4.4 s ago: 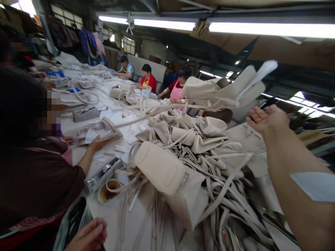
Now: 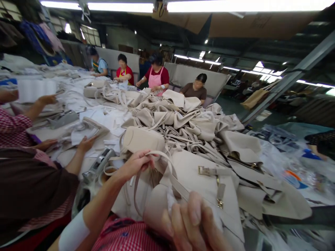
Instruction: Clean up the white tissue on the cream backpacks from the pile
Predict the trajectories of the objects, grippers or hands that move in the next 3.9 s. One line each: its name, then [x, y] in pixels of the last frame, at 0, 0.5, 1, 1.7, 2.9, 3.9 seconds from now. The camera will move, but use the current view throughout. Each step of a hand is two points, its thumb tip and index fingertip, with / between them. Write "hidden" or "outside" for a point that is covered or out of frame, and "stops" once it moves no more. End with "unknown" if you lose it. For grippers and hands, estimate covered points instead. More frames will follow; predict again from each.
cream backpack: [199, 192] [202, 208] [185, 207] [186, 200] [192, 198] [197, 195]
left hand: [156, 157]/[160, 158] [173, 184]/[179, 190] [156, 175]/[157, 179] [173, 171]/[173, 163] [195, 170]/[188, 172] [192, 169]/[189, 162]

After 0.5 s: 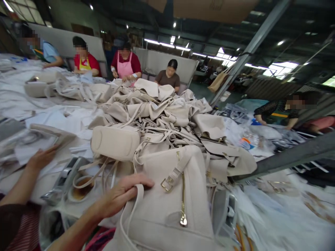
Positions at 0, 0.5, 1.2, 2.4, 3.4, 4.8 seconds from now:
cream backpack: [170, 202] [157, 204] [163, 192] [168, 187] [172, 183] [157, 196]
left hand: [142, 186]/[151, 187] [130, 176]/[133, 179] [149, 165]/[148, 157] [168, 160]/[162, 163] [165, 159]/[162, 154] [157, 158]/[157, 164]

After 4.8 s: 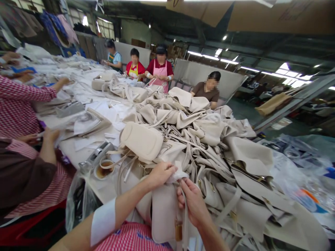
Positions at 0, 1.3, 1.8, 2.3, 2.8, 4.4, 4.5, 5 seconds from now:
cream backpack: [169, 209] [174, 217] [179, 218] [177, 218] [176, 219] [163, 199] [170, 201] [158, 230]
left hand: [177, 169]/[175, 175] [184, 208]/[182, 206] [180, 199]/[179, 198] [184, 208]/[179, 202] [184, 213]/[183, 206] [166, 210]/[166, 210] [165, 211]/[166, 212] [156, 228]/[159, 229]
right hand: [178, 178]/[178, 182] [183, 207]/[184, 191] [184, 215]/[187, 202] [182, 209]/[177, 196] [182, 215]/[179, 196] unknown

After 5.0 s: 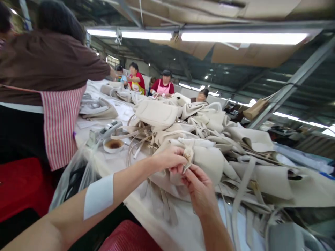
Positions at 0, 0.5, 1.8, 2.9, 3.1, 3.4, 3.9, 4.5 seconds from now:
cream backpack: [188, 164] [191, 174] [196, 172] [195, 167] [193, 167] [194, 167] [197, 170] [194, 171]
white tissue sheet: hidden hidden [236, 227] [236, 227] [236, 227] [233, 224] [246, 231] [213, 190]
left hand: [185, 165]/[188, 164] [190, 176]/[188, 165] [207, 161]/[204, 164] [199, 169]/[197, 173] [200, 169]/[197, 173] [200, 169]/[197, 173] [203, 168]/[199, 173] [214, 187]/[205, 186]
right hand: [186, 167]/[184, 165] [190, 170]/[185, 170] [191, 203]/[192, 210] outside/[228, 230] [220, 249]/[214, 238] [234, 223]/[228, 212] [258, 223]/[252, 220] [217, 206]/[217, 197]

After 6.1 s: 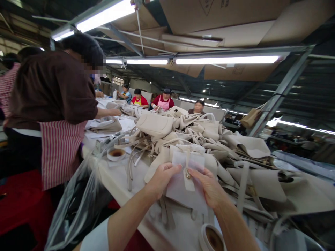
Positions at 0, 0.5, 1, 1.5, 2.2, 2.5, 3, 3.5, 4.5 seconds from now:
white tissue sheet: [187, 178] [190, 178] [187, 176] [187, 165] [190, 160] [188, 160] [193, 161] [193, 171] [183, 172]
left hand: [184, 166]/[181, 173] [191, 165]/[184, 162] [184, 172]/[180, 162] [180, 162]/[174, 164] [182, 164]/[177, 165] [183, 159]/[179, 168] [194, 162]/[189, 164] [193, 163]/[189, 166] [186, 155]/[188, 162]
right hand: [188, 168]/[184, 162] [194, 165]/[193, 164] [209, 161]/[194, 164] unknown

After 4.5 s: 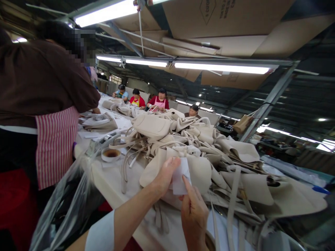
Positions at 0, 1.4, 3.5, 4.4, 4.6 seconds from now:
left hand: [184, 159]/[185, 165] [185, 167]/[179, 168] [182, 168]/[179, 171] [179, 177]/[185, 166] [177, 176]/[184, 169]
right hand: [188, 193]/[182, 177] [181, 165]/[181, 168] outside [178, 170]/[185, 180] [177, 170]/[187, 181]

